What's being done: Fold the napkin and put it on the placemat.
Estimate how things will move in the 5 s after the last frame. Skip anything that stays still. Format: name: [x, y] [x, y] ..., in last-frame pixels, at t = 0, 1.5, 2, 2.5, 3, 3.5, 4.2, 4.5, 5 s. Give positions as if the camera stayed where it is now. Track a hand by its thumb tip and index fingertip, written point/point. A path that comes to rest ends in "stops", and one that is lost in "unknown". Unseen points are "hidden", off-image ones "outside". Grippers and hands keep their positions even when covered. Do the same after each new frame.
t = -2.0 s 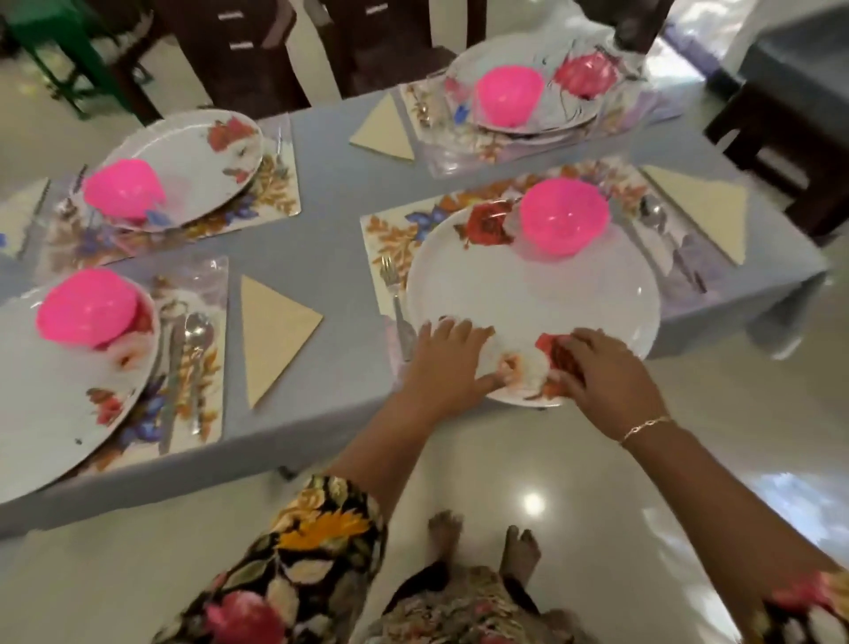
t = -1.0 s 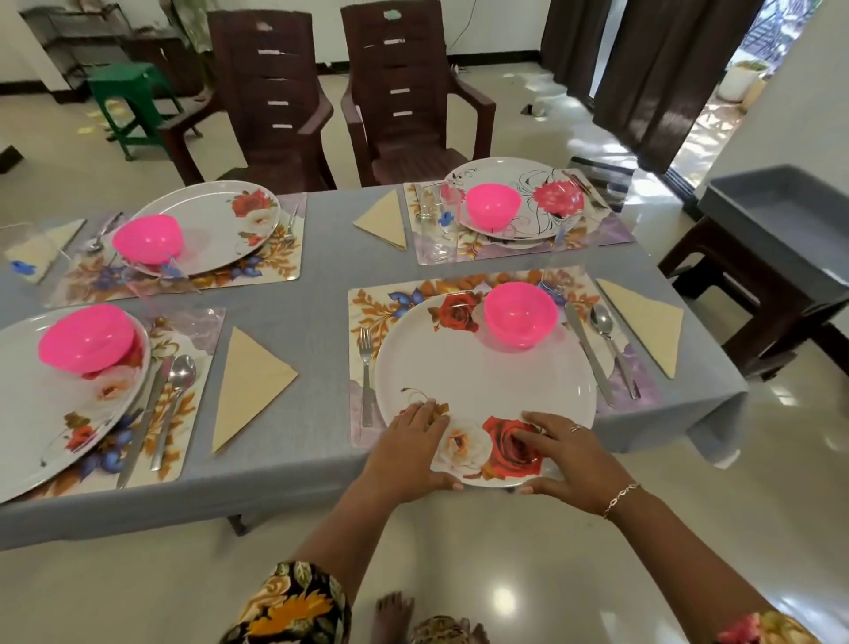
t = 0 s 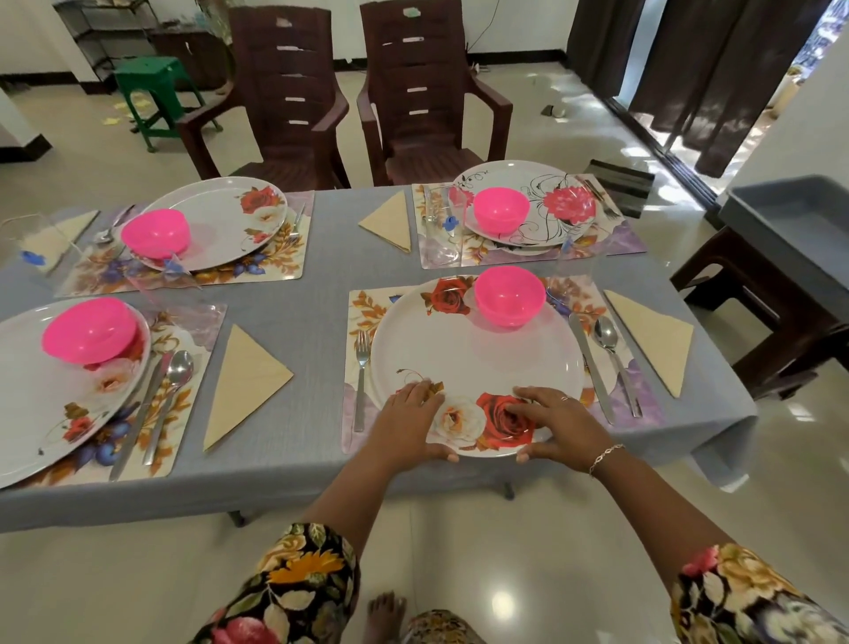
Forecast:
white plate with red roses: [476, 361] [442, 351] stops
left hand: [460, 449]/[444, 387] [653, 424]/[622, 373] [759, 329]/[728, 293] [709, 320]/[684, 289] [704, 357]/[676, 342] [690, 373]/[675, 349] [741, 203]/[704, 216] [673, 148]/[645, 161] [571, 108]/[549, 121]
right hand: [507, 462]/[503, 403] [650, 483]/[661, 425] [763, 399]/[769, 352] [719, 324]/[708, 287] [690, 332]/[675, 310] [693, 349]/[674, 326] [737, 224]/[717, 212] [661, 183]/[652, 160] [566, 145]/[551, 130]

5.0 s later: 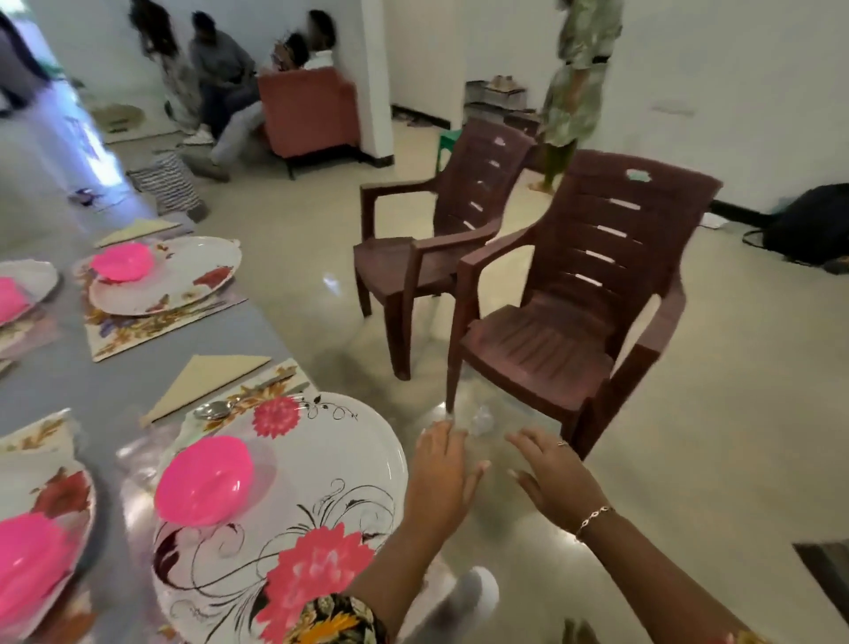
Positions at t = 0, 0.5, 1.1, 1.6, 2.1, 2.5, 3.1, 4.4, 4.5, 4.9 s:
white plate with pink flowers and black swirls: [281, 518] [281, 518] [281, 518] [301, 494] [279, 516] [260, 529] [249, 522] stops
white plate with red and white roses: [166, 275] [166, 275] [166, 275] [166, 275] [166, 275] [166, 275] [166, 275] [186, 268] [186, 267] [186, 259]
left hand: [487, 451]/[469, 434] [442, 383]/[420, 395] [374, 424]/[346, 433] [391, 433]/[328, 455] [374, 447]/[310, 469] [364, 456]/[297, 483] [314, 353]/[279, 383] [204, 259]/[175, 268] [207, 255]/[180, 267] [246, 251]/[201, 264]
right hand: [515, 489]/[507, 445] [474, 412]/[446, 384] [377, 418]/[346, 413] [369, 412]/[330, 438] [351, 428]/[314, 453] [338, 433]/[300, 463] [329, 371]/[287, 380] [200, 248]/[198, 263] [204, 247]/[200, 263] [240, 233]/[194, 258]

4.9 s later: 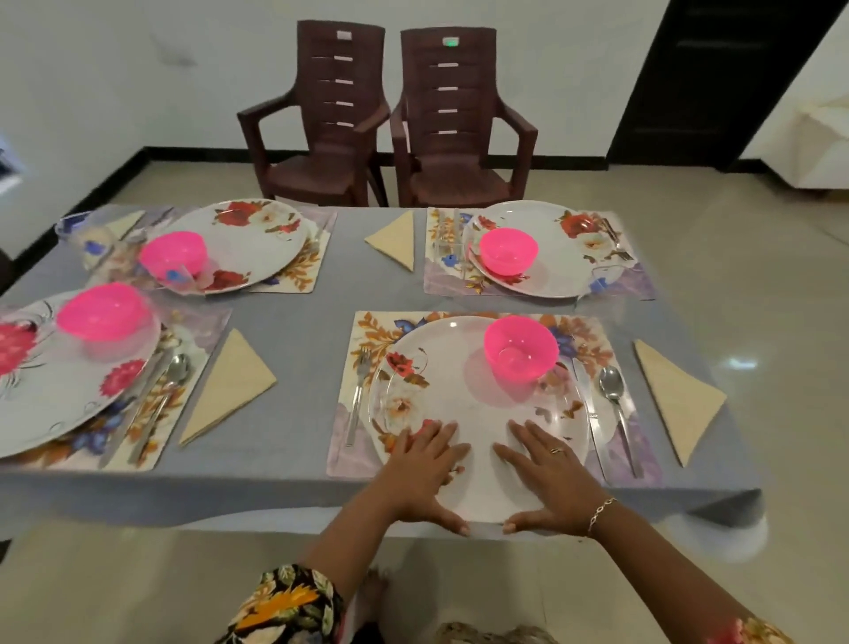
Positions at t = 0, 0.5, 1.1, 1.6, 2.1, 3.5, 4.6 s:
white plate with red and white roses: [478, 414] [484, 403] [481, 386] [479, 387] [478, 396] [474, 385] [465, 382]
left hand: [470, 526]/[468, 436] [468, 500]/[469, 421] [478, 472]/[439, 394] [452, 477]/[380, 415] [455, 488]/[380, 427] [458, 477]/[383, 430] [571, 418]/[532, 395]
right hand: [500, 527]/[495, 432] [510, 510]/[489, 421] [494, 476]/[502, 411] [515, 465]/[561, 441] [518, 476]/[565, 449] [522, 472]/[564, 442] [655, 405]/[668, 389]

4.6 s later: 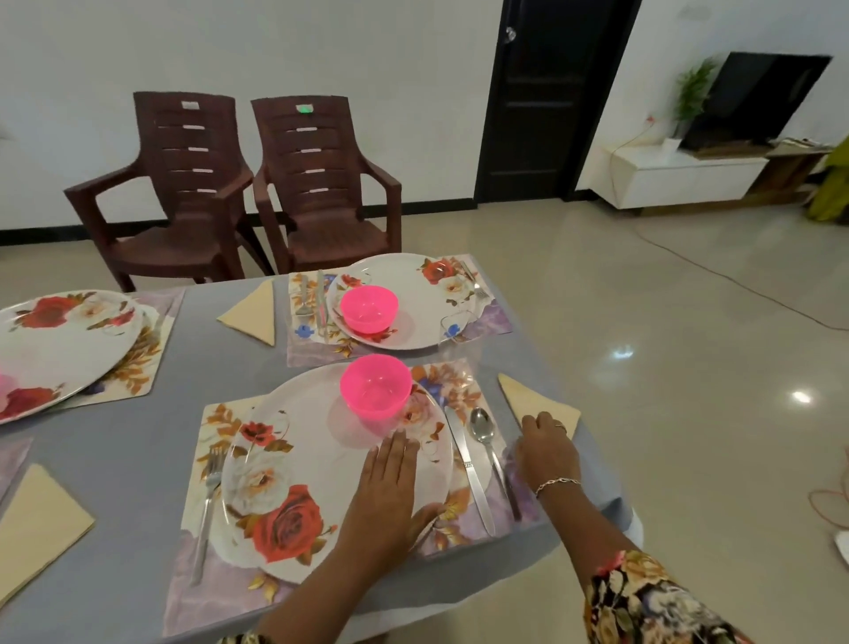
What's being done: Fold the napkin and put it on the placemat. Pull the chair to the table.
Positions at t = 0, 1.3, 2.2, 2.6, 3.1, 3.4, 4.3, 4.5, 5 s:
left hand: [436, 481]/[404, 460] [314, 580]/[278, 490] outside outside unknown
right hand: [518, 440]/[528, 421] [393, 502]/[386, 485] outside outside unknown

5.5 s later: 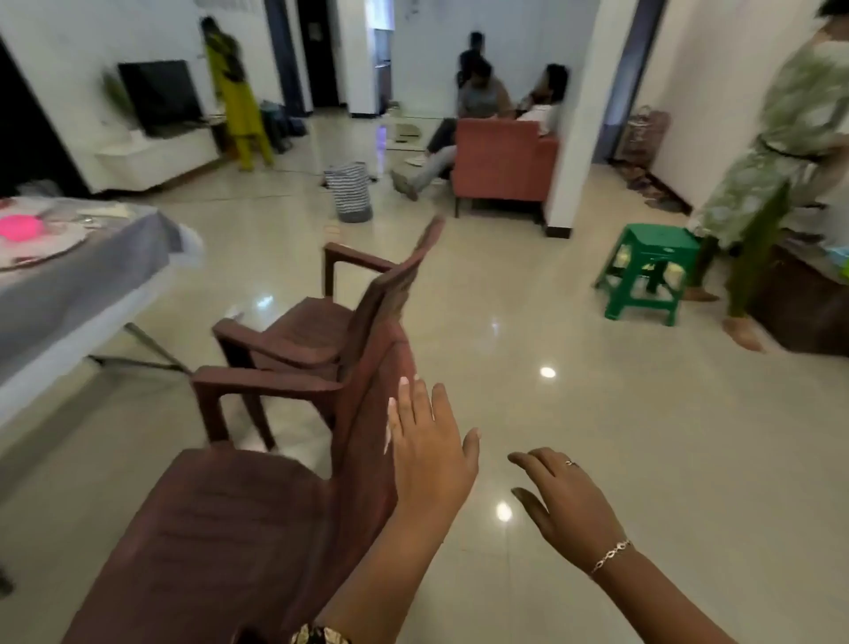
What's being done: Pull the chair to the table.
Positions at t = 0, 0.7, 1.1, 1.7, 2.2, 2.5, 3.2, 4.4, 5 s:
brown plastic armchair: [279, 505] [276, 527] [271, 520] [230, 513] [150, 506] [106, 503] [54, 484] outside [7, 449]
left hand: [472, 459]/[433, 411] [422, 442]/[373, 452] [389, 467]/[375, 469] [311, 489]/[305, 490] [193, 476]/[190, 477] [128, 471]/[128, 473] [47, 453]/[46, 453] outside [2, 450]/outside
right hand: [512, 488]/[510, 458] [435, 405]/[412, 397] [392, 385]/[379, 394] [333, 386]/[323, 399] [261, 390]/[253, 394] [224, 387]/[214, 392] [164, 379]/[151, 375] [94, 353]/[77, 348] [89, 359]/[74, 352]

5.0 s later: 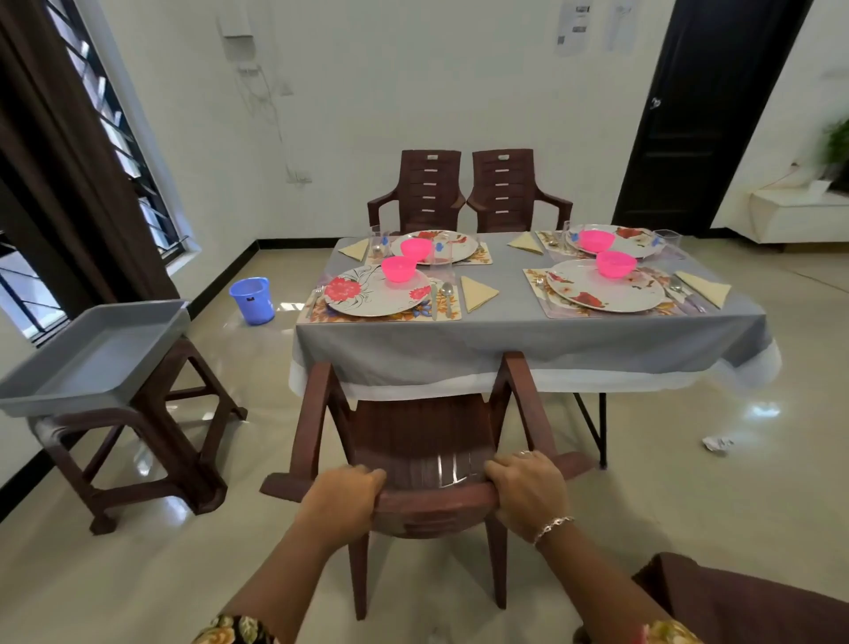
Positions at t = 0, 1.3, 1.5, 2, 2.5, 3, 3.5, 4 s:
brown plastic armchair: [424, 458] [395, 461] stops
brown plastic armchair: [749, 604] [749, 604] [749, 604] hidden outside outside outside outside

